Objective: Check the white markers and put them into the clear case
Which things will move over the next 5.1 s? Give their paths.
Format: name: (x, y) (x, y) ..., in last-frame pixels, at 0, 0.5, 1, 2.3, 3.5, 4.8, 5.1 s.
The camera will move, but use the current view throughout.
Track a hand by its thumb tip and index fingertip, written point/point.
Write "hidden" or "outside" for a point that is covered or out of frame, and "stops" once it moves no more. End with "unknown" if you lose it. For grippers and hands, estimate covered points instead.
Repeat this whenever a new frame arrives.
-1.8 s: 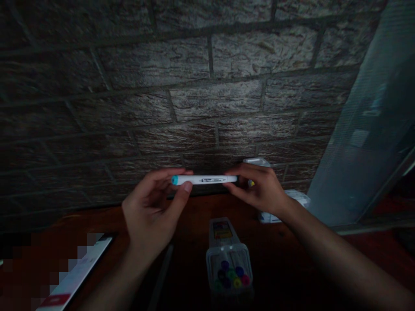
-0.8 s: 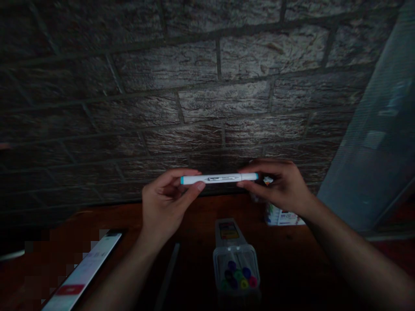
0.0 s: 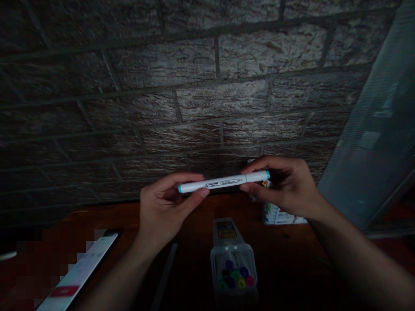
white marker with turquoise ends: (224, 181) (229, 188) (227, 195) (223, 203) (223, 208) (228, 195) (231, 182)
left hand: (206, 189)/(203, 179) (216, 199)/(216, 190) (222, 204)/(223, 198) (220, 201)/(221, 196) (219, 202)/(221, 199) (218, 198)/(218, 193) (210, 191)/(211, 184)
right hand: (240, 188)/(241, 177) (238, 193)/(238, 183) (231, 203)/(231, 195) (226, 211)/(219, 200) (224, 215)/(218, 204) (232, 204)/(229, 195) (244, 187)/(245, 177)

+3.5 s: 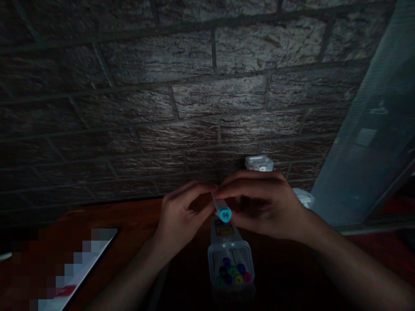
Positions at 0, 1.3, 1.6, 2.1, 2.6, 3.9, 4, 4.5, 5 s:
white marker with turquoise ends: (219, 206) (225, 192) (228, 179) (222, 204) (222, 210) (218, 189) (219, 196) (222, 205) (222, 206)
left hand: (216, 199)/(217, 196) (215, 196)/(215, 190) (207, 189)/(207, 182) (214, 197)/(217, 193) (215, 199)/(219, 194) (213, 196)/(212, 188) (222, 206)/(220, 195) (225, 210)/(228, 199) (225, 210)/(228, 201)
right hand: (221, 212)/(214, 201) (229, 201)/(225, 192) (241, 184)/(242, 174) (225, 218)/(220, 209) (224, 221)/(220, 215) (232, 190)/(229, 187) (227, 194)/(224, 190) (222, 199)/(220, 195) (224, 198)/(221, 194)

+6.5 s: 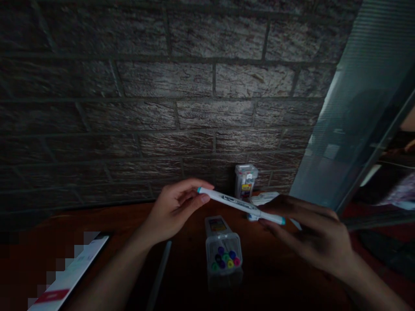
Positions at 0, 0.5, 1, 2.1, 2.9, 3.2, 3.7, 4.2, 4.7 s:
white marker with turquoise ends: (237, 204) (245, 231) (255, 267) (236, 260) (229, 251) (227, 251) (226, 248) stops
left hand: (208, 197)/(213, 190) (226, 223)/(229, 218) (225, 223)/(228, 219) (226, 227)/(229, 224) (223, 227)/(227, 224) (224, 226)/(228, 223) (224, 226)/(227, 224) (222, 224)/(227, 223) (208, 205)/(210, 208)

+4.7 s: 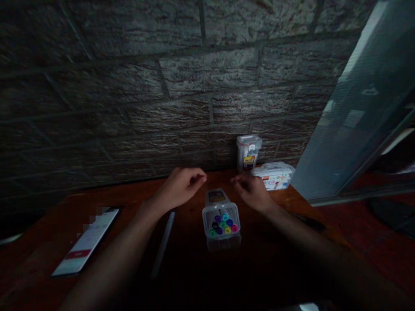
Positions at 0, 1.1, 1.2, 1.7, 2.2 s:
white marker with black lettering: (163, 244) (180, 191) (187, 178) (209, 181) (213, 182)
left hand: (205, 178)/(208, 181) (182, 183)/(179, 184) (184, 173)/(175, 166) (197, 184)/(198, 181) (196, 187)/(199, 181)
right hand: (233, 180)/(232, 186) (242, 171)/(235, 180) (241, 171)/(230, 173) (233, 179)/(228, 177) (233, 179)/(231, 175)

